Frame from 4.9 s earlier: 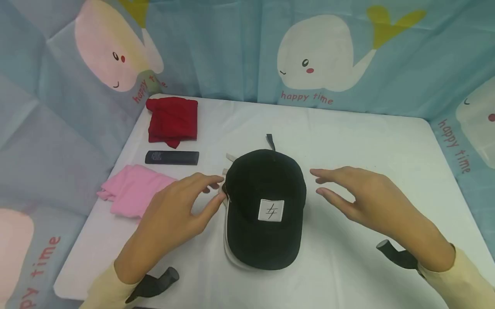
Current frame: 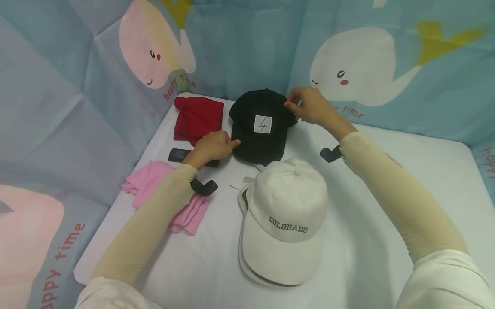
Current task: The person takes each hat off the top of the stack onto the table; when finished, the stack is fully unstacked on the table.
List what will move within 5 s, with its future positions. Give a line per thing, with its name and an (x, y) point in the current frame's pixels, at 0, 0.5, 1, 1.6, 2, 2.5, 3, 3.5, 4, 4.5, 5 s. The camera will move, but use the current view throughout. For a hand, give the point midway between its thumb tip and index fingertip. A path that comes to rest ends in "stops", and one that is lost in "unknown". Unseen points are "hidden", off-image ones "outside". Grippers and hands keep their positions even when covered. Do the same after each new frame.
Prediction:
black cap with white patch: (262, 125) (262, 128) (267, 137) stops
white Colorado cap: (285, 221) (285, 221) (285, 221) (285, 221) (286, 218) (287, 217) (289, 213) (292, 208) (298, 200) (313, 172) (344, 114)
left hand: (227, 147) (226, 150) (226, 176) (235, 236) (242, 244) (242, 244) (242, 243) (243, 238) (247, 232) (261, 209) (286, 144)
right hand: (283, 103) (281, 110) (307, 122) (322, 178) (317, 185) (318, 183) (322, 178) (323, 170) (331, 162) (361, 133) (401, 74)

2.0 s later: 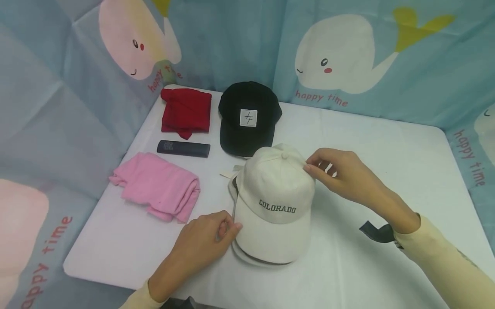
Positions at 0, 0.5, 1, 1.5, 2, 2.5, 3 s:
white Colorado cap: (275, 204) (275, 203) (277, 199) (280, 194) (286, 185) (299, 157) (327, 99)
left hand: (232, 231) (232, 230) (232, 229) (232, 224) (236, 218) (249, 194) (272, 130)
right hand: (303, 171) (304, 169) (308, 163) (308, 156) (315, 146) (342, 117) (378, 59)

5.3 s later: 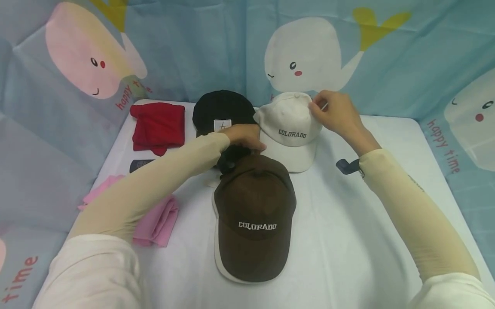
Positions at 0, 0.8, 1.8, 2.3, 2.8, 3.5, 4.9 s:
brown Colorado cap: (255, 219) (255, 219) (255, 219) (254, 216) (255, 216) (256, 213) (268, 202)
left hand: (254, 151) (221, 148) (209, 239) (210, 239) (210, 240) (209, 239) (220, 232)
right hand: (309, 104) (313, 108) (279, 175) (277, 180) (277, 180) (281, 175) (307, 164)

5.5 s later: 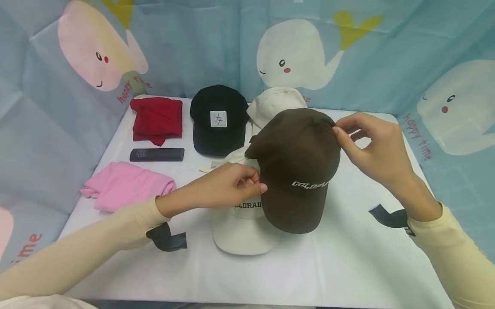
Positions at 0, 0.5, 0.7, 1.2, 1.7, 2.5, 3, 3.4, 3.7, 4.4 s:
brown Colorado cap: (299, 170) (329, 153) (340, 146) (356, 131) (351, 124) (345, 126) (341, 129) stops
left hand: (252, 194) (283, 170) (294, 162) (312, 143) (314, 134) (312, 135) stops
right hand: (334, 130) (371, 113) (382, 105) (391, 95) (378, 91) (368, 96) (363, 99) (361, 104) (360, 104) (363, 101)

